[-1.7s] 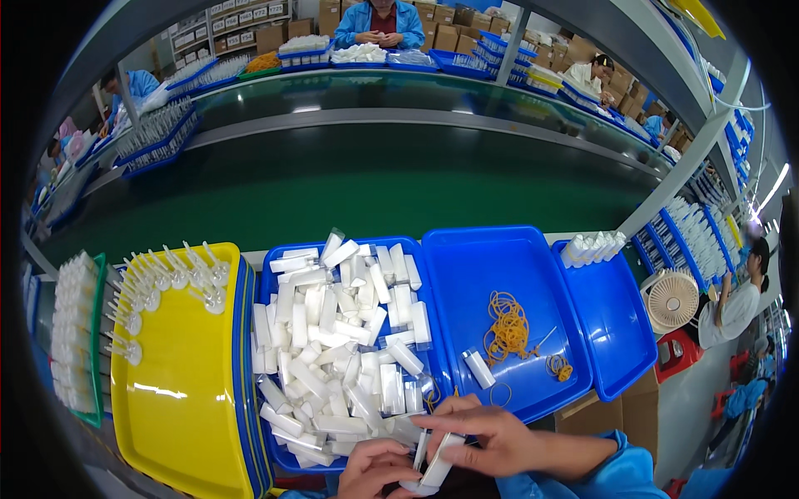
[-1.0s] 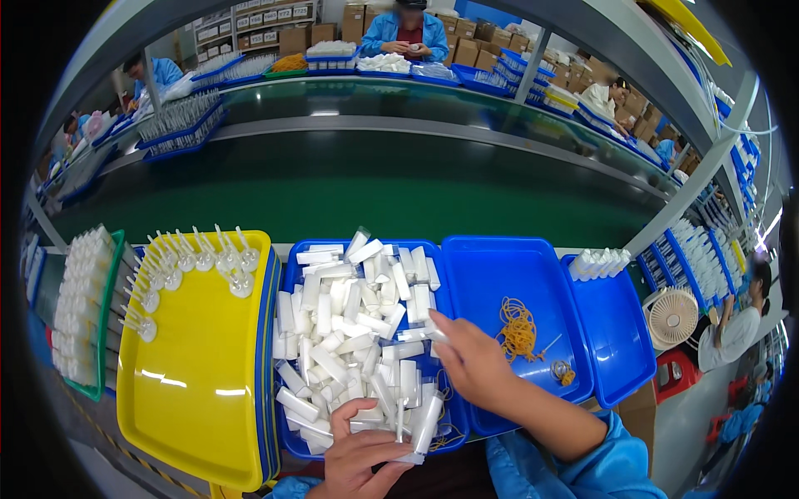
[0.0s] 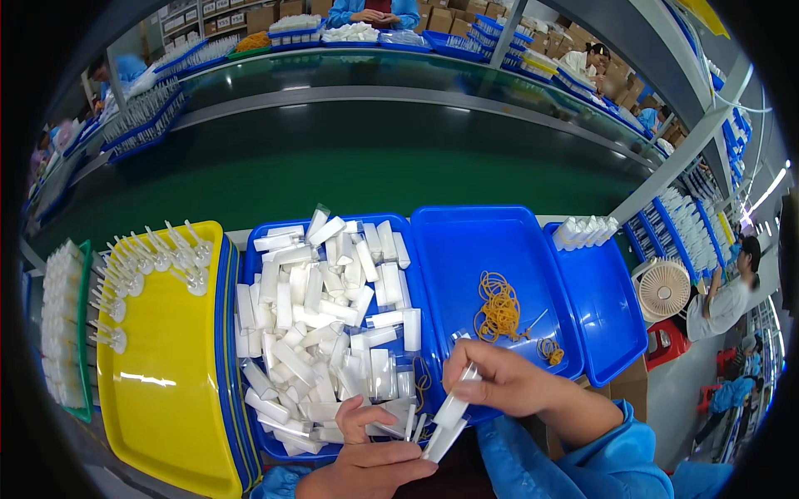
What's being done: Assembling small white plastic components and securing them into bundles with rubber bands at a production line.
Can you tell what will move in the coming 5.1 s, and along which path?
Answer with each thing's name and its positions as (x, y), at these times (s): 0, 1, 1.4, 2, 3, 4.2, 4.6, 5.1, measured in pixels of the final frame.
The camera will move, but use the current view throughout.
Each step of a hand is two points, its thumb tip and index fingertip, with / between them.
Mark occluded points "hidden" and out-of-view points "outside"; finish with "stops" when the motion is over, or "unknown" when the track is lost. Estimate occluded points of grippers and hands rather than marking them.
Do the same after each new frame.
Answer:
white round pronged base: (427, 462) (382, 462) (409, 455) (419, 455) (392, 463) (427, 458) (447, 472) (443, 465)
white tube with clear cap: (458, 397) (398, 429) (422, 422) (436, 425) hidden hidden hidden hidden
white tube with clear cap: (386, 319) (376, 312) (420, 345) (440, 366) (396, 424) (446, 428) (473, 447) (467, 438)
white tube with clear cap: (412, 329) (412, 329) (412, 329) (412, 329) (412, 329) (451, 377) (481, 397) (470, 397)
left hand: (419, 468)/(424, 465) (386, 464)/(375, 455) (407, 452)/(404, 444) (417, 450)/(422, 447) (399, 462)/(381, 455) (429, 461)/(426, 455) (446, 474)/(448, 473) (442, 468)/(445, 466)
right hand: (460, 391)/(454, 384) (389, 321)/(376, 300) (404, 325)/(405, 311) (437, 350)/(422, 341) (432, 350)/(396, 334) (460, 372)/(434, 331) (482, 389)/(457, 352) (481, 384)/(462, 350)

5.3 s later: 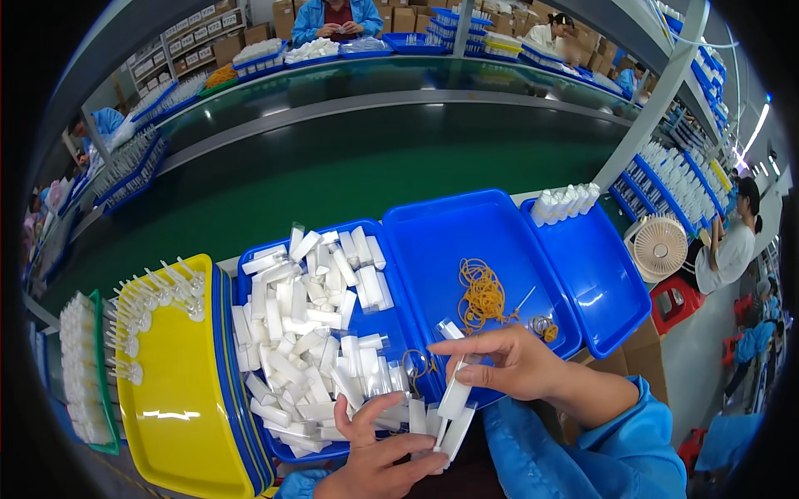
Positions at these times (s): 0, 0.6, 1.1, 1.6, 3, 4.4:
white round pronged base: (436, 464) (435, 461) (428, 470) hidden hidden (549, 234)
white tube with clear cap: (458, 389) (457, 397) (447, 437) hidden hidden hidden
left hand: (430, 458)/(442, 460) (441, 464)/(444, 462) (429, 463)/(423, 450) outside/(458, 442) (406, 431)/(331, 346) (173, 403)/(174, 379)
right hand: (459, 376)/(433, 349) (457, 388)/(430, 360) (448, 433)/(420, 406) outside outside (556, 227)/(571, 193)

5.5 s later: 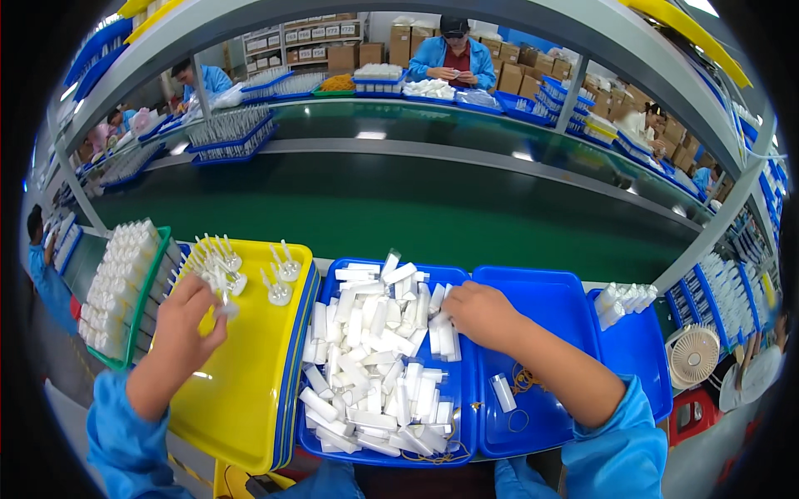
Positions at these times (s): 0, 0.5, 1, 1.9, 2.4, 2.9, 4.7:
white round pronged base: (226, 309) (388, 452) (431, 460) (404, 468) (399, 461) (426, 460) (428, 461)
white tube with clear cap: hidden (451, 348) (464, 387) (418, 441) (412, 425) (444, 430) hidden
white tube with clear cap: hidden hidden hidden hidden (412, 346) (447, 382) (452, 432)
left hand: (217, 318)/(216, 305) (394, 463)/(380, 437) (434, 461)/(436, 456) (408, 466)/(399, 455) (403, 464)/(396, 455) (426, 460)/(429, 456) (424, 455)/(430, 452)
right hand: (461, 316)/(450, 307) (437, 360)/(437, 313) (450, 367)/(446, 363) (419, 406)/(391, 401) (409, 348)/(395, 326) (450, 363)/(429, 348) (447, 367)/(425, 329)

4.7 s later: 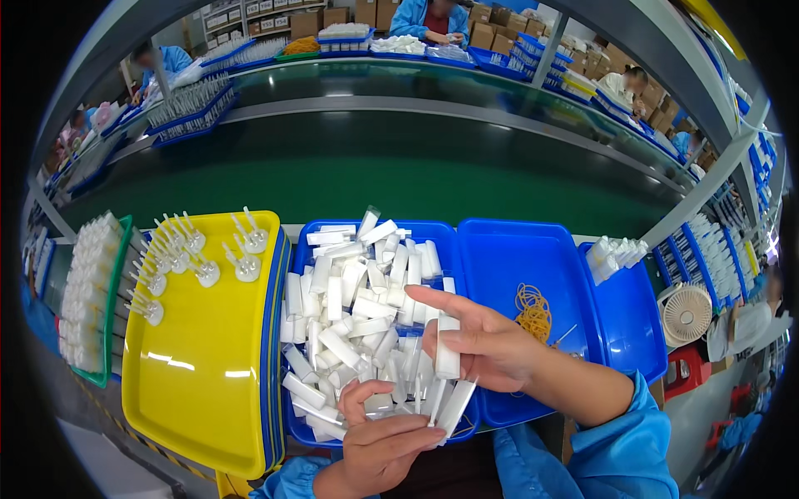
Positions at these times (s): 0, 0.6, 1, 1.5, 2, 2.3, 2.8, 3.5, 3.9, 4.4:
white round pronged base: (433, 442) (441, 453) (426, 454) (396, 447) (401, 432) (422, 445) (443, 455) (474, 472) (452, 473) (444, 466)
white tube with clear cap: (456, 407) (463, 424) hidden hidden hidden hidden hidden hidden hidden hidden
white tube with clear cap: (448, 346) (473, 384) (444, 424) (404, 399) (413, 390) (443, 405) (466, 419) hidden hidden hidden
white tube with clear cap: hidden hidden hidden (371, 306) (397, 310) (439, 348) (481, 366) (485, 450) hidden hidden
left hand: (427, 435)/(434, 432) (437, 454)/(436, 448) (430, 455)/(410, 437) (407, 446)/(394, 435) (407, 435)/(404, 428) (421, 441)/(426, 439) (437, 450)/(443, 449) (468, 473)/(447, 430) outside/(494, 443) (472, 491)/(467, 464)
right hand: (445, 335)/(413, 293) (472, 370)/(467, 364) (443, 417)/(432, 406) (387, 312)/(377, 292) (398, 317)/(391, 301) (439, 332)/(422, 317) (483, 341)/(474, 344) (481, 455)/(481, 439) (487, 467)/(481, 452) (543, 319)/(545, 315)

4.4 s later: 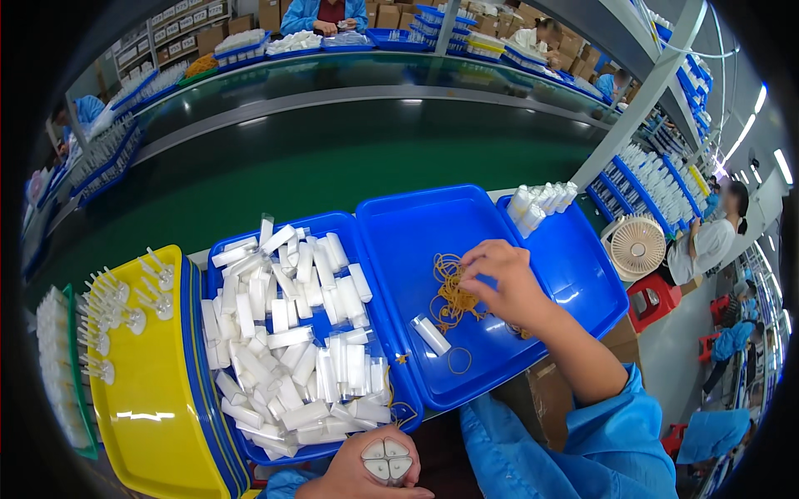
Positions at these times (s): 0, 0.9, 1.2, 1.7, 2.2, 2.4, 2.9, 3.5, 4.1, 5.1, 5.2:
white round pronged base: (387, 467) (379, 449) (358, 430) (421, 449) (550, 227) (548, 224) (533, 230) stops
yellow rubber band: hidden (429, 400) (395, 485) hidden hidden hidden hidden hidden hidden hidden hidden
white round pronged base: (135, 319) (135, 319) (135, 319) (135, 319) (135, 319) (135, 319) (144, 382) (185, 488) (350, 447) (334, 481) (325, 478)
white tube with clear cap: hidden hidden hidden hidden hidden hidden hidden (279, 311) (360, 353) (347, 444) (329, 439)
left hand: (428, 485)/(414, 460) (410, 455)/(366, 386) (398, 438)/(314, 353) (430, 443)/(420, 411) outside (159, 438)/(146, 415) (149, 326)/(145, 309) (198, 480)/(174, 474) (362, 448)/(351, 441) (346, 476)/(326, 469) (338, 475)/(316, 470)
right hand: (468, 288)/(470, 283) (515, 352)/(508, 400) outside (432, 462)/(415, 432) (568, 221)/(579, 208) (555, 206)/(567, 200) (465, 247)/(464, 228) (307, 326)/(294, 317) (358, 329)/(335, 321) (340, 437)/(322, 421) (328, 431)/(306, 412)

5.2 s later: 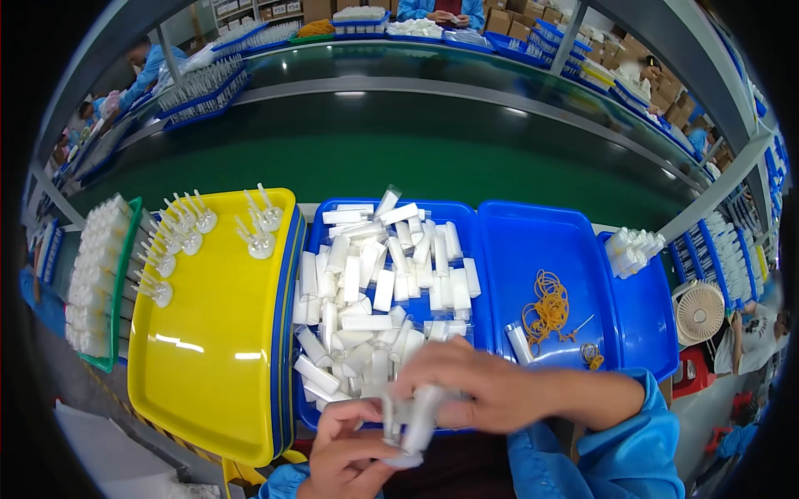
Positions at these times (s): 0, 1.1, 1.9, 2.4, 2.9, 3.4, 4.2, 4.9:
white round pronged base: (401, 458) (431, 430) (431, 454) (343, 453) (387, 439) (417, 432) (409, 467) (391, 432)
white tube with clear cap: (422, 419) (452, 393) (454, 428) (325, 407) hidden hidden hidden hidden
white tube with clear cap: hidden (459, 336) (466, 389) (346, 394) (406, 395) (442, 395) hidden hidden
white tube with clear cap: hidden hidden hidden hidden (408, 319) (443, 345) (429, 443) (403, 386)
left hand: (404, 456)/(389, 448) (429, 433)/(437, 431) (422, 459)/(436, 462) (352, 447)/(334, 441) (387, 435)/(390, 436) (424, 438)/(425, 437) (414, 453)/(402, 446) (397, 434)/(386, 427)
right hand: (425, 412)/(405, 388) (456, 309)/(430, 299) (460, 393)/(456, 383) (366, 353)/(347, 315) (398, 342)/(382, 321) (441, 335)/(430, 327) (429, 446)/(424, 439) (390, 268)/(381, 230)

